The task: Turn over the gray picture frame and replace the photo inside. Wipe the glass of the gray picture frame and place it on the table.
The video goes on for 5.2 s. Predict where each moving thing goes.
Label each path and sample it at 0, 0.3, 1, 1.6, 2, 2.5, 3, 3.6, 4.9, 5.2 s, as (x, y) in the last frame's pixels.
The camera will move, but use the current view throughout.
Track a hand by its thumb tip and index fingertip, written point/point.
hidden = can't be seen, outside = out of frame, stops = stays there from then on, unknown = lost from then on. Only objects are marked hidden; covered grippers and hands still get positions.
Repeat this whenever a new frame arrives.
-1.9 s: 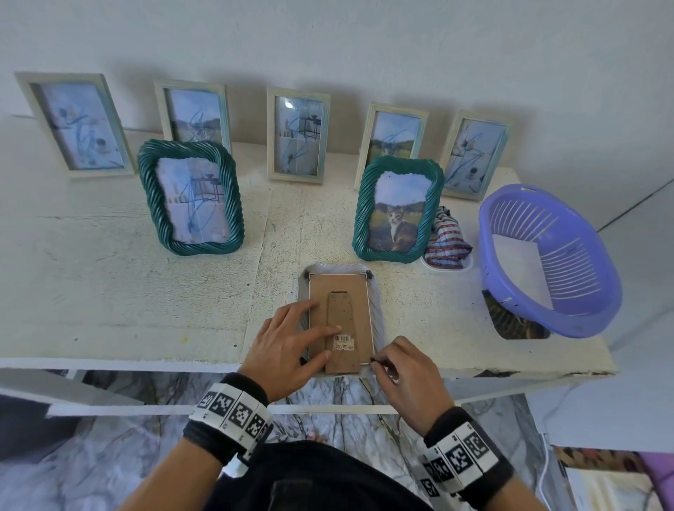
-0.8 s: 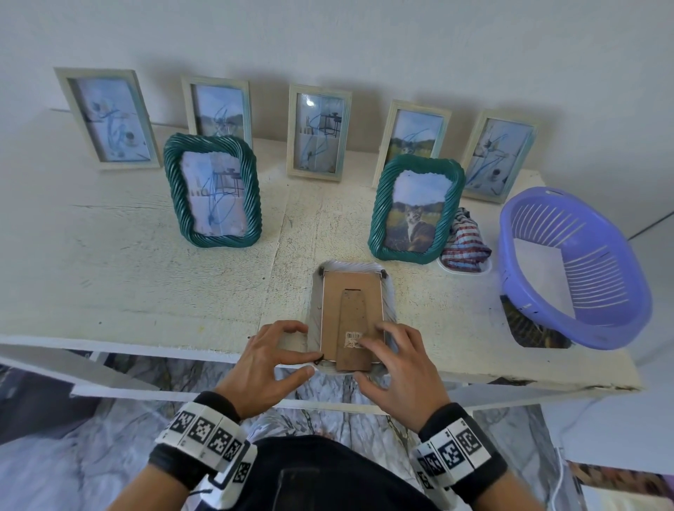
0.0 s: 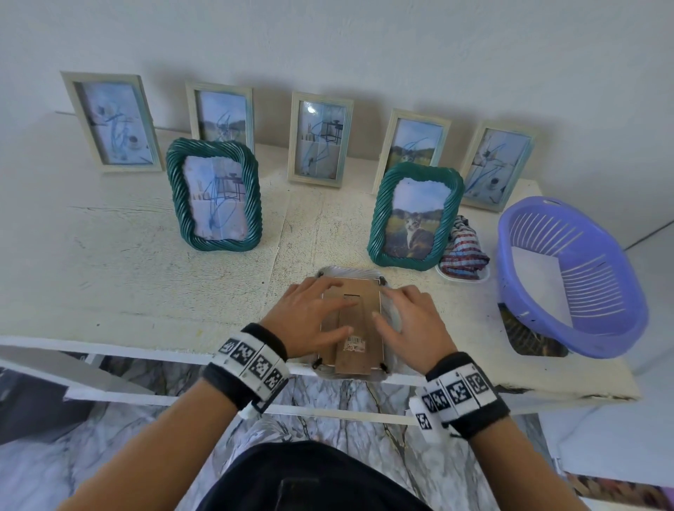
gray picture frame: (353, 325) (353, 324) (355, 324) (350, 324) (350, 323) (350, 324) (338, 321) (388, 316) (351, 322) (352, 322)
striped cloth: (462, 252) (462, 252) (462, 252) (462, 252) (462, 252) (462, 252) (462, 252) (462, 252) (455, 247) (452, 277)
left hand: (354, 328)/(355, 301) (350, 326)/(355, 292) (353, 324)/(355, 293) (327, 290)/(319, 274) (323, 285)/(323, 277) (323, 290)/(325, 279) (301, 304)/(296, 272) (336, 315)/(340, 288) (322, 335)/(320, 298) (323, 334)/(320, 297)
right hand: (373, 313)/(379, 289) (377, 301)/(382, 285) (379, 300)/(377, 282) (358, 325)/(364, 296) (357, 327)/(362, 297) (358, 327)/(362, 295) (354, 324)/(357, 299) (419, 298)/(421, 319) (465, 254)/(465, 234) (462, 282)/(464, 268)

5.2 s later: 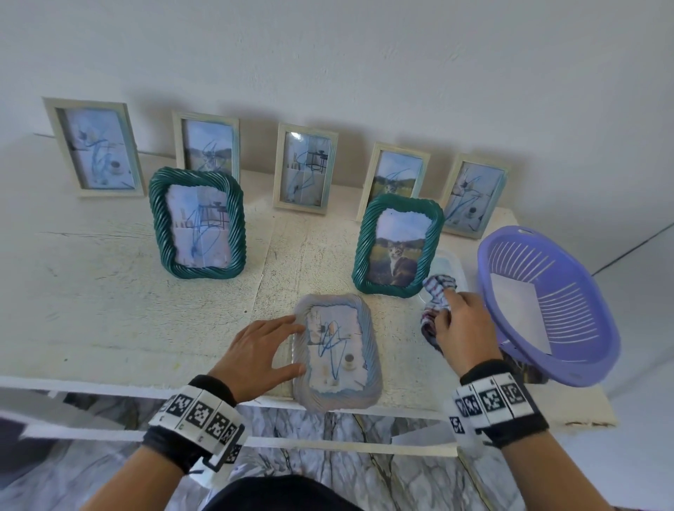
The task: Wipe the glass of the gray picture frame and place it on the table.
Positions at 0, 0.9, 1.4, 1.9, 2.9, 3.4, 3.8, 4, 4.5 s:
striped cloth: (435, 306) (339, 330) (326, 322) (321, 330) (324, 329) (320, 336) (321, 346) (340, 323) (344, 343)
left hand: (307, 366)/(304, 326) (307, 360)/(314, 309) stops
right hand: (445, 310)/(446, 296) (347, 330)/(333, 323) (339, 316)/(322, 310) (336, 337)/(318, 331) (330, 328)/(322, 328) (321, 342)/(315, 340) (323, 353)/(319, 350) (337, 321)/(334, 321) (351, 352)/(347, 351)

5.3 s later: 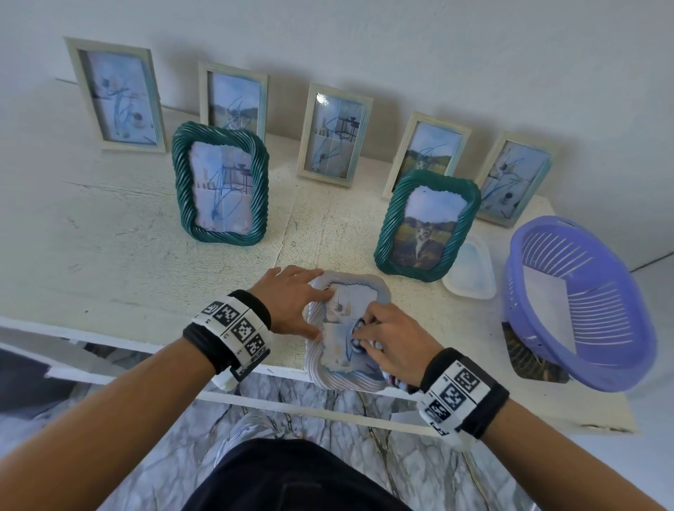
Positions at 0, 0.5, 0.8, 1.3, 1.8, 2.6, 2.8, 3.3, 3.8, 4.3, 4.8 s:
striped cloth: (360, 335) (356, 325) (347, 340) (347, 322) (348, 343) (356, 356) (364, 338) (370, 345) (343, 315) (335, 336) (413, 371)
left hand: (322, 335)/(333, 288) (323, 335)/(333, 289) (323, 334)/(333, 289) (324, 335)/(334, 289) (323, 335)/(333, 289) (325, 334)/(334, 289) (325, 335)/(334, 288) (325, 336)/(333, 289) (326, 337)/(334, 286) (326, 334)/(328, 277) (327, 337)/(328, 276)
right hand: (365, 346)/(357, 344) (358, 326)/(350, 326) (352, 342)/(342, 344) (350, 318)/(336, 316) (357, 353)/(347, 354) (360, 365)/(348, 368) (367, 338)/(359, 339) (375, 359)/(367, 359) (347, 314)/(337, 311) (338, 339)/(331, 333) (400, 357)/(376, 348)

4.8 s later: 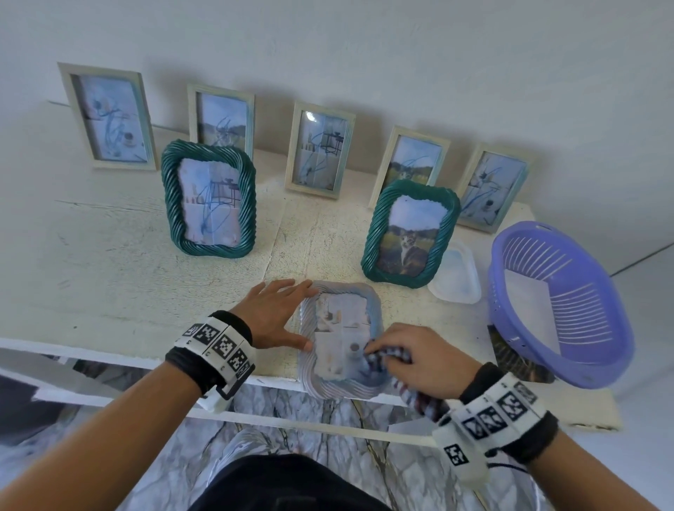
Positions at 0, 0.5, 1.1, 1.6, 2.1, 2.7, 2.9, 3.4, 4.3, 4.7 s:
gray picture frame: (341, 340) (343, 341) (343, 340) (351, 330) (334, 314) (343, 316) (330, 306) (314, 225) (320, 212) (320, 213)
striped cloth: (398, 374) (447, 278) (460, 279) stops
left hand: (316, 345)/(316, 285) (316, 346)/(317, 285) (318, 337)/(315, 295) (364, 327)/(328, 278) (348, 295)/(338, 264) (309, 284)/(291, 261) (273, 253)/(310, 267) (278, 169)/(296, 204) (282, 196)/(298, 215) (215, 227)/(222, 223)
right hand: (387, 362)/(364, 354) (450, 267)/(453, 263) (377, 333)/(376, 320) (389, 308)/(373, 315) (350, 326)/(355, 311) (398, 282)/(360, 287) (383, 274)/(348, 271) (356, 226)/(354, 205) (341, 236)/(355, 208) (268, 248)/(270, 229)

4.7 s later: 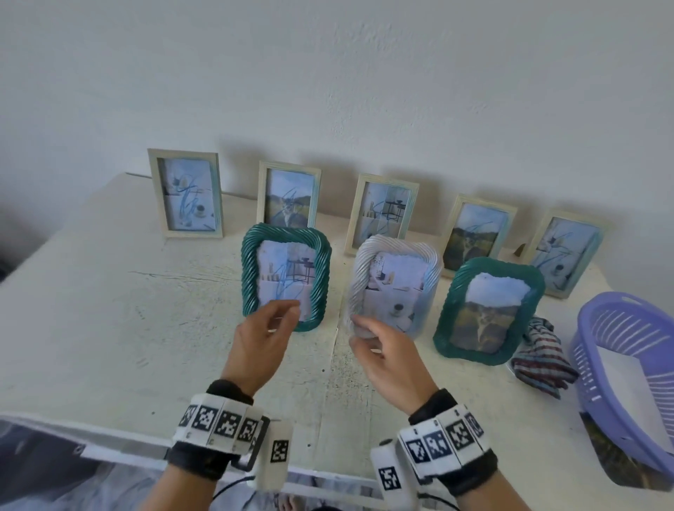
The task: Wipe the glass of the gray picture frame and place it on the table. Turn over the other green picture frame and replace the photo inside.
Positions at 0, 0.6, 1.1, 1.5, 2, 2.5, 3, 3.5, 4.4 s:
green picture frame: (285, 277) (295, 299) (409, 411) (470, 433) (437, 427) (426, 435) (426, 436) (420, 437) (426, 441)
brown cardboard frame backing: hidden hidden hidden hidden (457, 442) (439, 446) (436, 445) (430, 446) (439, 453)
photo print with chair picture: (285, 278) (297, 300) (407, 403) (463, 419) hidden hidden hidden hidden hidden
left hand: (296, 310)/(301, 304) (270, 302)/(247, 273) (435, 433)/(367, 351) (524, 474)/(433, 371) (392, 412)/(400, 416) (384, 415)/(381, 422) (384, 416)/(380, 419) (397, 369)/(379, 369) (433, 478)/(380, 379)
right hand: (352, 336)/(350, 312) (337, 300)/(339, 285) (452, 403)/(449, 392) (510, 396)/(466, 388) (500, 407)/(490, 406) (464, 409)/(454, 379) (462, 420)/(454, 388) (439, 447)/(442, 408) (489, 507)/(459, 504)

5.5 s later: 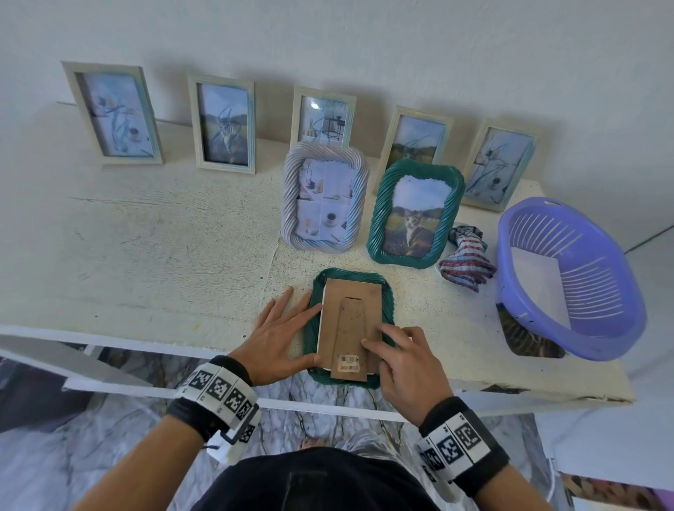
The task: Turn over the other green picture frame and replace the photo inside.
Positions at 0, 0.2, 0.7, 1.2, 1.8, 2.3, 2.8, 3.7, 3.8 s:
brown cardboard frame backing: (350, 328) (348, 328) (342, 320) (416, 318) (422, 331) stops
photo print with chair picture: hidden hidden hidden (351, 325) (351, 325) (350, 322) (352, 311) (388, 307) (409, 297)
right hand: (386, 364)/(365, 350) (384, 361)/(367, 352) (336, 340)/(358, 315) (442, 329)/(427, 310) (407, 349)/(417, 335) (343, 369)/(350, 345) (360, 350)/(355, 343) (404, 338)/(394, 289) (429, 335)/(418, 293)

